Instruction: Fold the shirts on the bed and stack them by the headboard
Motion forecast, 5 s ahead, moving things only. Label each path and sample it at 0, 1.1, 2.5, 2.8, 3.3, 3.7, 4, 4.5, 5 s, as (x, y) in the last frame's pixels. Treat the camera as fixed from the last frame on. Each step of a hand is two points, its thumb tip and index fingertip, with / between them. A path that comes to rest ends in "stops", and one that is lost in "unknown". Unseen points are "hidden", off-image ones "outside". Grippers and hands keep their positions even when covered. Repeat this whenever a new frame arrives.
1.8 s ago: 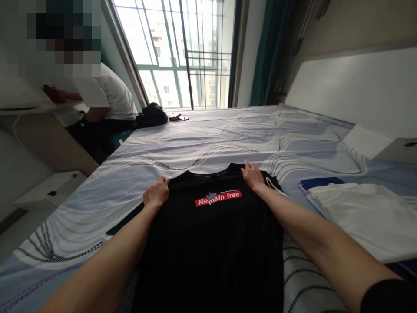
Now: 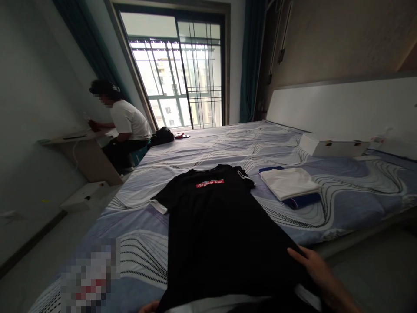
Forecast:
black T-shirt with red logo: (218, 230) (219, 235) (212, 208) (217, 206) (227, 207) (224, 202) (221, 203) (225, 205) (223, 210)
right hand: (287, 249)/(282, 254) (254, 238)/(252, 222) (245, 172)/(247, 174) (245, 172)/(246, 174) (257, 184)/(265, 179) (241, 188)/(238, 185) (241, 199)/(234, 187) (252, 194)/(242, 187) (250, 195)/(243, 194)

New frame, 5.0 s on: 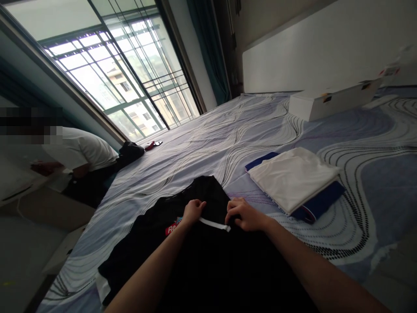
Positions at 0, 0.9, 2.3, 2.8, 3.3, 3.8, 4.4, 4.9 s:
black T-shirt with red logo: (202, 261) (198, 270) (225, 288) (220, 274) (210, 267) (216, 273) (216, 267) (209, 267)
left hand: (206, 203)/(202, 209) (122, 299)/(119, 285) (134, 297)/(140, 278) (126, 297)/(127, 290) (117, 299)/(116, 295) (120, 301)/(126, 291) (125, 298)/(136, 287) (124, 300)/(131, 280)
right hand: (238, 221)/(227, 225) (222, 229)/(214, 221) (185, 250)/(188, 233) (163, 227)/(171, 226) (134, 223)/(141, 220) (154, 234)/(158, 230) (200, 221)/(195, 218) (196, 233)/(196, 214)

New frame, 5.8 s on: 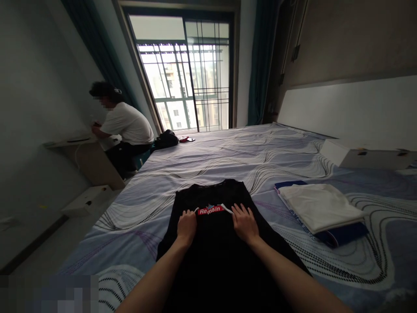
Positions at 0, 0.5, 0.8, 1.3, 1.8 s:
left hand: (193, 214)/(194, 216) (191, 213)/(190, 204) (191, 208)/(189, 200) (189, 190)/(185, 186) (177, 222)/(181, 209)
right hand: (233, 215)/(231, 207) (229, 219)/(231, 204) (232, 199)/(235, 190) (227, 187)/(230, 179) (250, 222)/(243, 206)

